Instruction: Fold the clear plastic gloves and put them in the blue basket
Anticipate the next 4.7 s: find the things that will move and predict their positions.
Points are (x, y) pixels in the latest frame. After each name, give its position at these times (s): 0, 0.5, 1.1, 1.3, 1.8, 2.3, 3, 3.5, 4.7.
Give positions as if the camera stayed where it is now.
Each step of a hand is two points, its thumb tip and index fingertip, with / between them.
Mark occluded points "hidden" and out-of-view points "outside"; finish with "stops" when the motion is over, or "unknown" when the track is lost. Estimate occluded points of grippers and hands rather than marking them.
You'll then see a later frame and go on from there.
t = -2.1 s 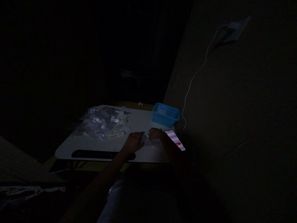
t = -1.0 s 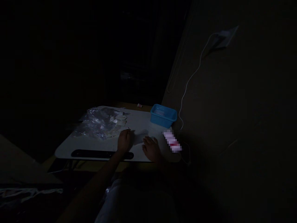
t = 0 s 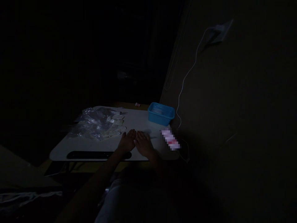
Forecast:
clear plastic glove: (148, 133) (140, 135) (139, 135) (146, 132) (140, 136) (138, 135) (141, 136) (138, 135) (142, 134)
right hand: (134, 141)/(135, 133) (143, 138)/(144, 132) (137, 139)/(138, 132) (134, 139)/(135, 133) (142, 136)/(144, 130) (138, 138)/(139, 131) (145, 135)/(148, 130) (137, 139)/(138, 131) (149, 134)/(149, 130)

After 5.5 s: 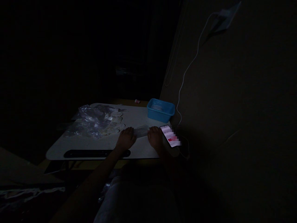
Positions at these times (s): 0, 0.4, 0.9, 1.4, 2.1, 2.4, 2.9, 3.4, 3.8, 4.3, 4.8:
clear plastic glove: (141, 132) (141, 132) (141, 132) (141, 133) (142, 133) (141, 136) (142, 135) (142, 135) (140, 139) (140, 148) (141, 146)
left hand: (135, 135)/(134, 129) (136, 135)/(134, 130) (135, 133)/(135, 131) (136, 134)/(136, 129) (136, 134)/(136, 129) (136, 138)/(139, 135) (136, 140)/(141, 135) (138, 141)/(141, 136) (137, 162)/(141, 147) (139, 156)/(139, 156) (138, 152)/(140, 148)
right hand: (149, 131)/(149, 130) (148, 131)/(149, 130) (147, 133)/(147, 132) (146, 135)/(145, 132) (147, 135)/(147, 134) (147, 135)/(146, 132) (148, 135)/(146, 130) (146, 146)/(144, 140) (146, 151)/(144, 144) (146, 157)/(143, 151) (147, 147)/(148, 151)

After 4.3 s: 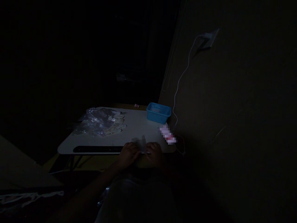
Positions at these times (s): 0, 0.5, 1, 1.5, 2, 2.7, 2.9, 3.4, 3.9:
left hand: (139, 152)/(139, 152) (138, 149)/(140, 146) (138, 143)/(138, 146) (138, 146)/(139, 139) (138, 147)/(137, 138) (140, 143)/(143, 136) (140, 145)/(144, 138) (141, 146)/(142, 138) (140, 148)/(143, 139)
right hand: (146, 153)/(143, 148) (147, 145)/(148, 148) (147, 145)/(147, 147) (146, 145)/(144, 142) (148, 144)/(147, 138) (147, 142)/(145, 139) (146, 143)/(145, 139) (148, 142)/(146, 139) (138, 146)/(139, 136)

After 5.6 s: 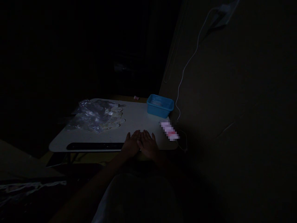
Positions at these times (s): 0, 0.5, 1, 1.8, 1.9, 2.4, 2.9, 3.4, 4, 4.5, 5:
clear plastic glove: hidden hidden hidden (144, 137) (144, 137) (144, 137) (144, 136) (143, 136) (143, 133) (143, 131) hidden
left hand: (140, 143)/(142, 134) (140, 143)/(142, 134) (140, 143)/(142, 134) (141, 141)/(142, 133) (141, 140)/(142, 134) (140, 141)/(142, 134) (140, 140)/(142, 134) (134, 131)/(138, 132) (129, 128)/(129, 127) (141, 132)/(142, 126) (145, 135)/(145, 129)
right hand: (138, 141)/(140, 133) (138, 141)/(140, 133) (138, 141)/(140, 133) (150, 144)/(145, 135) (151, 143)/(144, 136) (148, 144)/(143, 139) (148, 141)/(145, 141) (150, 139)/(146, 139) (150, 129)/(147, 125) (140, 138)/(142, 129) (142, 139)/(143, 129)

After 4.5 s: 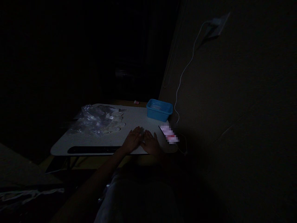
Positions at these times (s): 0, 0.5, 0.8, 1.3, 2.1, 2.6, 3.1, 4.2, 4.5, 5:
clear plastic glove: (143, 135) hidden hidden hidden hidden hidden hidden (146, 138) (145, 137) (145, 128)
left hand: (141, 135)/(142, 130) (145, 139)/(145, 133) (145, 139)/(145, 133) (145, 138)/(146, 133) (146, 139)/(144, 133) (145, 139)/(145, 133) (145, 140)/(145, 134) (145, 141)/(144, 133) (145, 141)/(144, 133) (129, 132)/(127, 123)
right hand: (140, 142)/(143, 133) (142, 143)/(143, 132) (142, 142)/(143, 133) (142, 143)/(143, 133) (142, 143)/(143, 133) (142, 143)/(143, 133) (142, 143)/(143, 133) (145, 133)/(146, 135) (146, 134)/(147, 135) (150, 125)/(148, 125)

